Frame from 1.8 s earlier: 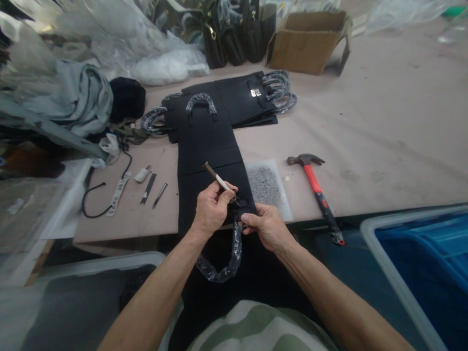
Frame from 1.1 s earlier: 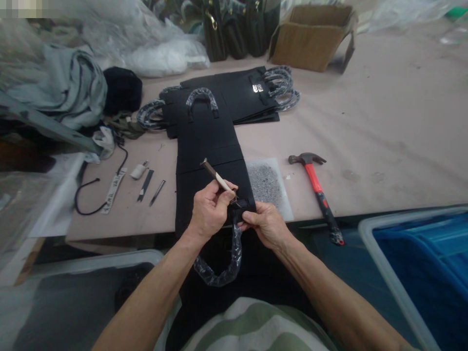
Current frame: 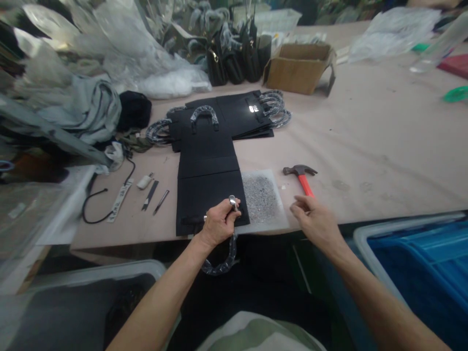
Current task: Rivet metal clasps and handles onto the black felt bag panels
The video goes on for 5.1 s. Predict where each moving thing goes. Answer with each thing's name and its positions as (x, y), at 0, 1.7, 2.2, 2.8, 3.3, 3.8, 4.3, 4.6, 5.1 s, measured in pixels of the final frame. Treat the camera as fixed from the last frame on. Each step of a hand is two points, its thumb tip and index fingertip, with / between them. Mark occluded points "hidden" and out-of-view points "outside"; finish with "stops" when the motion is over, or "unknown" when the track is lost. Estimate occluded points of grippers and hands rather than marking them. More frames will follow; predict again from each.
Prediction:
red and black claw hammer: (308, 193) (313, 182) (310, 188) (307, 193) stops
black felt bag panel with handles: (209, 173) (189, 168) (189, 168) (201, 171) (202, 172) (204, 172) (209, 174) (212, 174) (213, 176)
silver metal punch chisel: (234, 204) (237, 202) (241, 202) (245, 202) (166, 185) (169, 195) (161, 198) stops
right hand: (291, 208)/(292, 201) (305, 199)/(317, 220) unknown

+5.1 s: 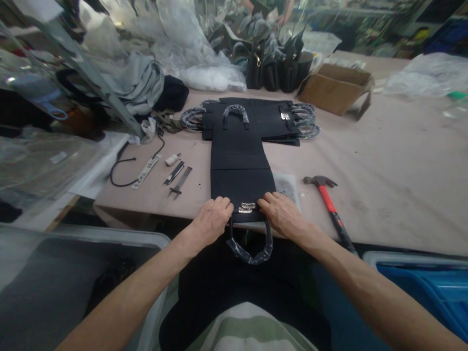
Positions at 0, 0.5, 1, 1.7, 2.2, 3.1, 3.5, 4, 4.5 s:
dark flat two-prong punch: (173, 173) (173, 173) (173, 173) (173, 173) (173, 173) (172, 174) (212, 190) (220, 198) (223, 197)
left hand: (226, 213)/(229, 215) (210, 216)/(227, 220) (214, 208)/(218, 200) (185, 190)/(189, 187) (170, 173)/(170, 173) (177, 177)/(180, 172) (224, 192)/(219, 188) (231, 202)/(229, 197) (235, 199)/(228, 195)
right hand: (263, 209)/(261, 209) (281, 216)/(269, 221) (292, 220)/(286, 216) (269, 194)/(270, 186) stops

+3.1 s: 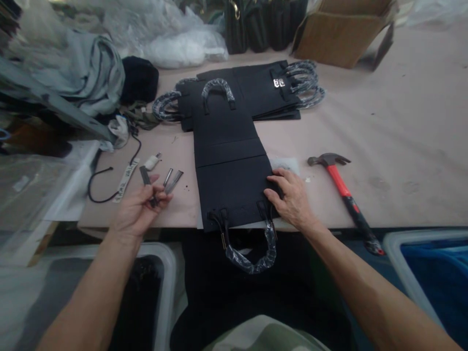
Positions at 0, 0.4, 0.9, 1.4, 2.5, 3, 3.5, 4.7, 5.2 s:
red and black claw hammer: (343, 191) (343, 191) (343, 191) (343, 191) (343, 191) (343, 191) (343, 191) (348, 204) (303, 205)
dark flat two-prong punch: (148, 183) (194, 197) (208, 203) (210, 203) (223, 209) (226, 212) (228, 212) (236, 203) (238, 201)
left hand: (154, 186)/(156, 179) (207, 199)/(203, 193) (220, 207)/(218, 201) (222, 205)/(216, 200) (232, 210)/(231, 205) (235, 212)/(235, 207) (235, 212)/(236, 208) (240, 209)/(244, 206) (239, 208)/(242, 207)
right hand: (266, 188)/(265, 179) (266, 189)/(265, 179) (268, 188)/(267, 179) (269, 189)/(267, 179) (271, 187)/(267, 182) (271, 187)/(268, 181) (271, 186)/(268, 182) (328, 177)/(343, 192) (309, 230)/(320, 243)

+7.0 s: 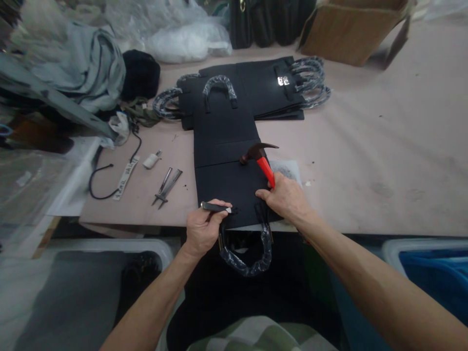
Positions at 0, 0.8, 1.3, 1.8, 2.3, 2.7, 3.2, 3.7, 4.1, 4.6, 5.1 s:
red and black claw hammer: (271, 178) (321, 191) (317, 191) stops
black felt bag panel with handles: (228, 163) (228, 163) (228, 163) (226, 169) (227, 172) (227, 169) (222, 171) (221, 173) (219, 174) (218, 171) (219, 165)
dark flat two-prong punch: (216, 207) (216, 204) (215, 203) (207, 210) (209, 210) (215, 205) (212, 207) (212, 210) (210, 211) (219, 209) (230, 210)
left hand: (226, 209)/(228, 205) (224, 207)/(224, 203) (223, 207)/(223, 202) (216, 216)/(216, 211) (219, 212)/(216, 208) (229, 210)/(224, 202) (226, 211)/(219, 204) (225, 214)/(219, 207) (222, 216)/(219, 210) (226, 215)/(229, 210) (233, 213)/(237, 211)
right hand: (259, 190)/(270, 186) (308, 186)/(313, 193) (281, 234)/(278, 233) (255, 249)/(253, 239) (230, 237)/(226, 249) (234, 238)/(230, 251) (234, 241)/(231, 250) (232, 244)/(230, 249) (227, 245)/(227, 238) (229, 233)/(227, 235) (235, 252)/(230, 246)

